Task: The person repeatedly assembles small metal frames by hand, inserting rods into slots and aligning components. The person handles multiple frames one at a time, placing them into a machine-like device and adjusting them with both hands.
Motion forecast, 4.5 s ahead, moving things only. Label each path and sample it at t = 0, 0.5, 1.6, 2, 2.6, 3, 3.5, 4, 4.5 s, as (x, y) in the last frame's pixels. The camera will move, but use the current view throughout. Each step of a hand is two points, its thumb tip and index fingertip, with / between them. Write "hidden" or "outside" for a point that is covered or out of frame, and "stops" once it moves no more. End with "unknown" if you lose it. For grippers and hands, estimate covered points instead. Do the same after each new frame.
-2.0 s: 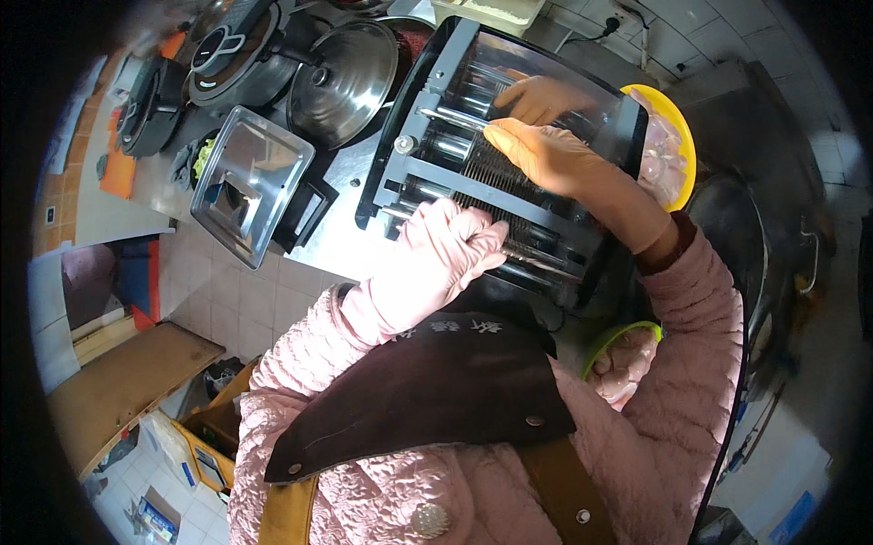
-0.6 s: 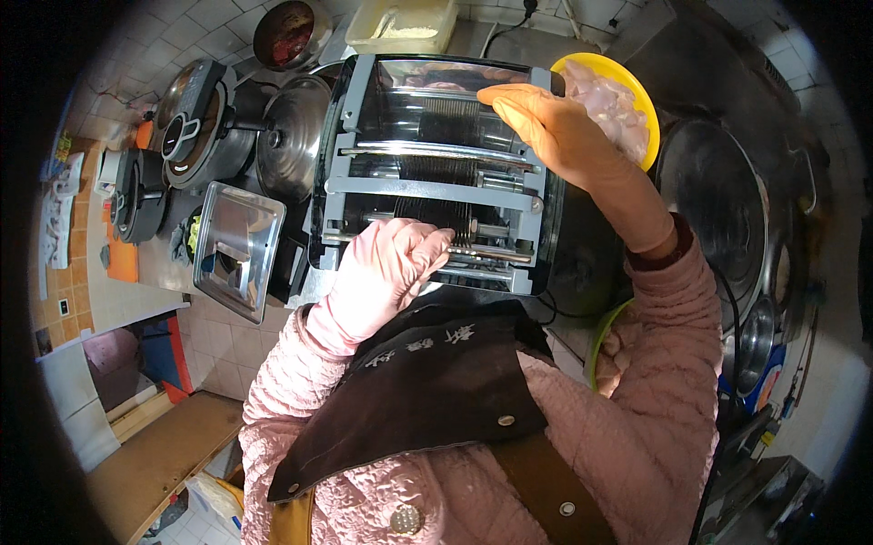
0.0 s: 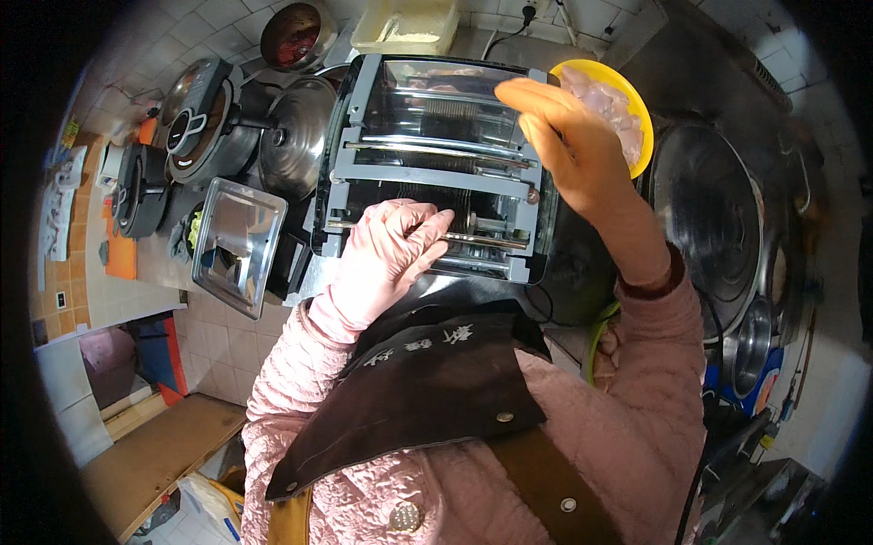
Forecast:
metal comb rod with wire tines: (439, 236) (426, 230) (411, 207) (416, 198) (421, 194) (410, 220) (415, 232) stops
gray slicer carrying handle: (436, 177) (436, 177) (436, 177) (435, 156) (432, 152) (436, 155) (437, 160) (439, 169) (446, 163)
left hand: (439, 248)/(453, 217) (362, 164)/(374, 139) (404, 148)/(409, 130) (399, 145)/(412, 132) (399, 146)/(411, 135) (399, 150)/(415, 134) (399, 150)/(408, 145) (395, 164)/(409, 151) (360, 175)/(370, 146)
right hand: (519, 127)/(506, 95) (467, 255)/(465, 212) (440, 215)/(460, 205) (435, 206)/(456, 199) (455, 209)/(459, 188) (453, 231)/(458, 214) (455, 245)/(447, 212) (438, 266)/(447, 204) (493, 254)/(533, 199)

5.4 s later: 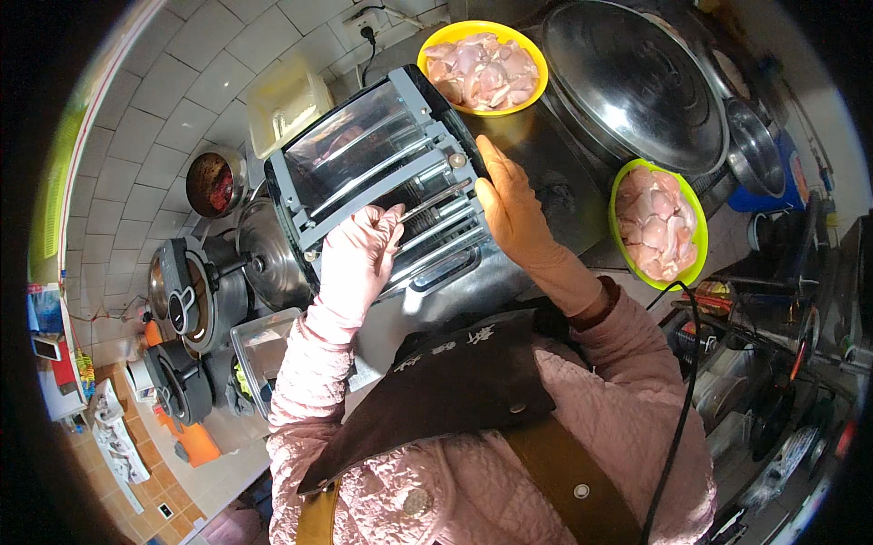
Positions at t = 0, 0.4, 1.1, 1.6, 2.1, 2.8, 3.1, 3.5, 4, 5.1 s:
metal comb rod with wire tines: (409, 215) (406, 207) (394, 212) (405, 223) (391, 209) (398, 226) (401, 228) (401, 228) (396, 218) (396, 216)
gray slicer carrying handle: (378, 188) (378, 188) (378, 188) (378, 188) (386, 185) (386, 190) (386, 190) (386, 190) (373, 171) (376, 190)
left hand: (398, 230)/(404, 209) (386, 222)/(395, 189) (376, 227)/(382, 207) (375, 246)/(383, 217) (364, 235)/(346, 198) (361, 240)/(347, 187) (361, 243)/(348, 187) (363, 236)/(350, 196) (344, 208)/(345, 185) (356, 254)/(345, 224)

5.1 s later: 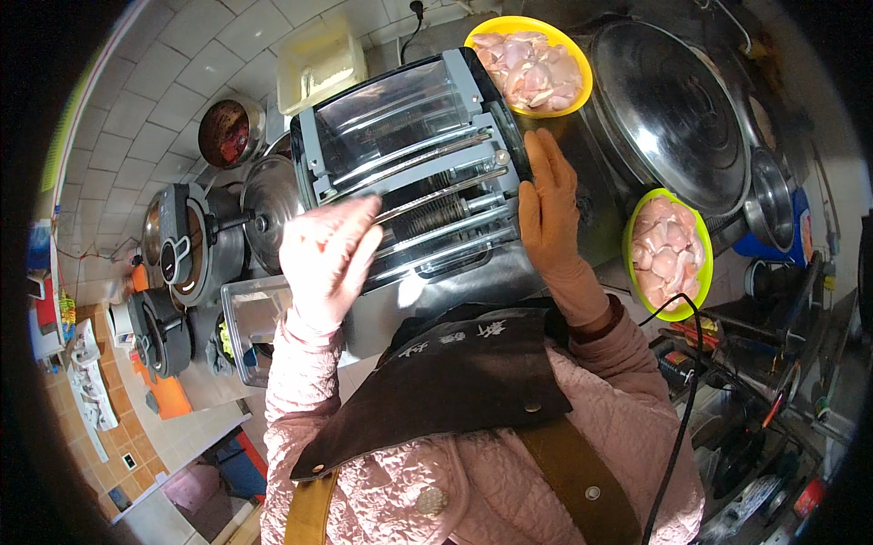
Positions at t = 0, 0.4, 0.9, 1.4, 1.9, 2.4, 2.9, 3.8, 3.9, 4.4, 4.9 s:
metal comb rod with wire tines: (428, 202) (428, 214) (430, 217) (431, 218) (424, 199) (426, 195) (435, 237) (432, 216) (433, 221) (435, 228) (428, 226)
left hand: (380, 233)/(376, 201) (407, 244)/(405, 203) (399, 238)/(401, 211) (390, 238)/(398, 217) (382, 217)/(389, 192) (377, 220)/(382, 189) (402, 261)/(407, 233) (403, 236)/(408, 218) (407, 240)/(409, 224) (409, 245)/(409, 228) (379, 231)/(378, 203)
right hand: (529, 183)/(532, 139) (517, 185)/(504, 176) (528, 184)/(505, 184) (525, 187)/(501, 175) (497, 198)/(493, 165) (493, 178)/(496, 165) (502, 218)/(502, 207) (506, 187)/(499, 163) (509, 186)/(499, 163) (525, 169)/(503, 158) (508, 153)/(504, 133)

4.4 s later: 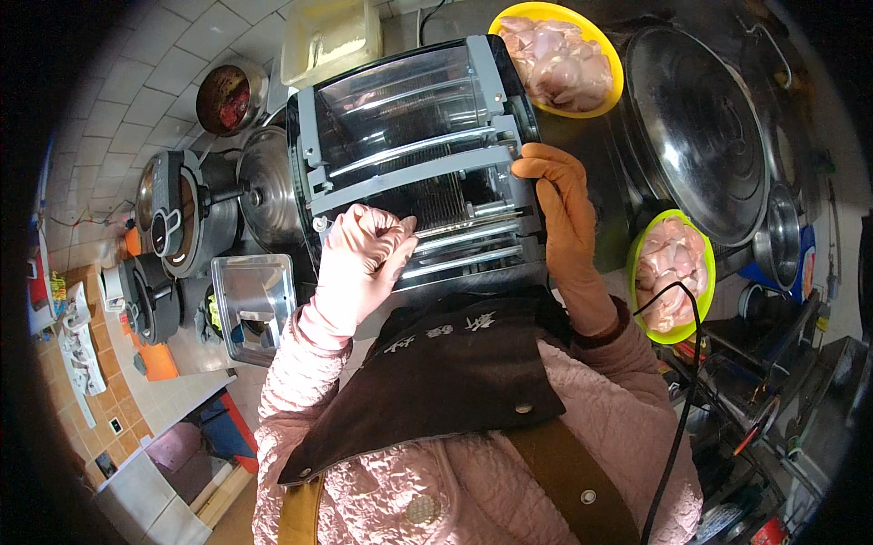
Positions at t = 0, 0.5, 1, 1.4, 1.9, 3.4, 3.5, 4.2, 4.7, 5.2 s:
metal comb rod with wire tines: (413, 147) (413, 147) (412, 145) (417, 157) (411, 149) (418, 135) (418, 134) (417, 133) (412, 129) (413, 141)
left hand: (407, 245)/(409, 228) (376, 237)/(377, 210) (333, 182)/(333, 159) (335, 195)/(336, 170) (329, 180)/(332, 159) (348, 164)/(350, 154) (350, 162)/(349, 153) (350, 158)/(350, 151) (344, 152)/(348, 149) (345, 170)/(350, 163)
right hand: (544, 183)/(521, 168) (527, 162)/(526, 140) (503, 128)/(502, 114) (505, 138)/(505, 128) (496, 136)/(501, 129) (492, 120)/(498, 108) (492, 119)/(499, 106) (486, 116)/(496, 107) (483, 114)/(495, 105) (490, 125)/(495, 116)

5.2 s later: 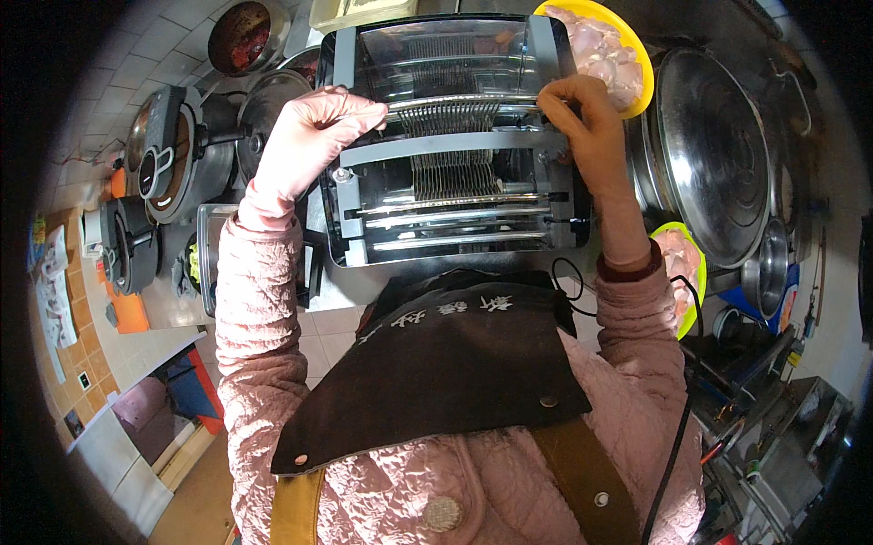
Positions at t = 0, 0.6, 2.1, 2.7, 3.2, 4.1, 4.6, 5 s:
metal comb rod with wire tines: (450, 105) (452, 115) (450, 109) (448, 102) (448, 102) (435, 97) (442, 183) (434, 158)
gray slicer carrying handle: (452, 142) (452, 142) (452, 142) (471, 156) (458, 216) hidden hidden hidden
left hand: (375, 121)/(380, 115) (378, 127)/(382, 130) (366, 126)/(391, 102) (416, 184)/(432, 149) (414, 249)/(418, 200) (426, 241)/(423, 197) stops
right hand: (537, 105)/(541, 98) (538, 111)/(538, 102) (558, 95)/(553, 72) (570, 140)/(577, 109) (527, 131)/(527, 87) (453, 116)/(437, 65) (470, 195)/(434, 158) (468, 170)/(439, 140)

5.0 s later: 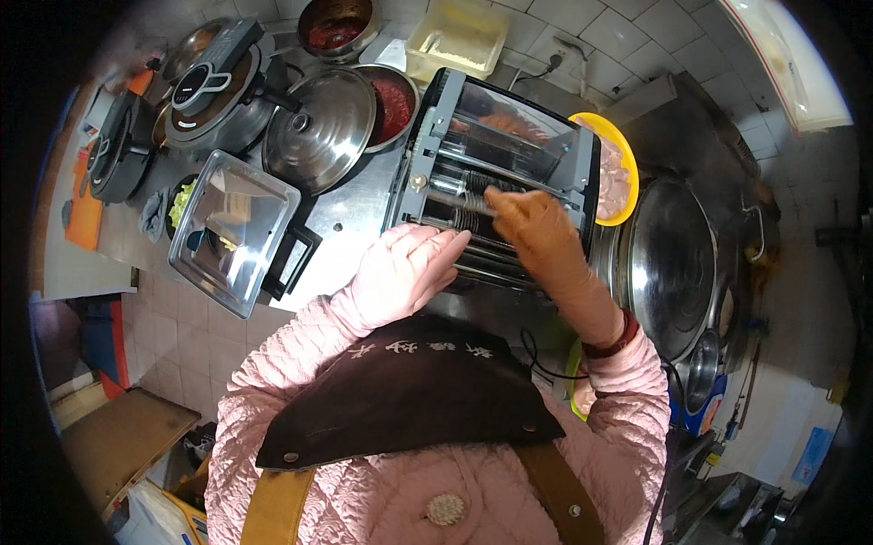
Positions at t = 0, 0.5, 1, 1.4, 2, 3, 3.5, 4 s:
metal comb rod with wire tines: (475, 206) (493, 166) (487, 171) (496, 150) (492, 156) (548, 102) (513, 133) (509, 133)
right hand: (497, 225)/(490, 193) (518, 187)/(512, 172) (511, 182)/(503, 167) (512, 170)/(505, 156) (501, 179)/(504, 139) (563, 124)/(559, 108) (504, 135)/(503, 143) (514, 135)/(511, 137)

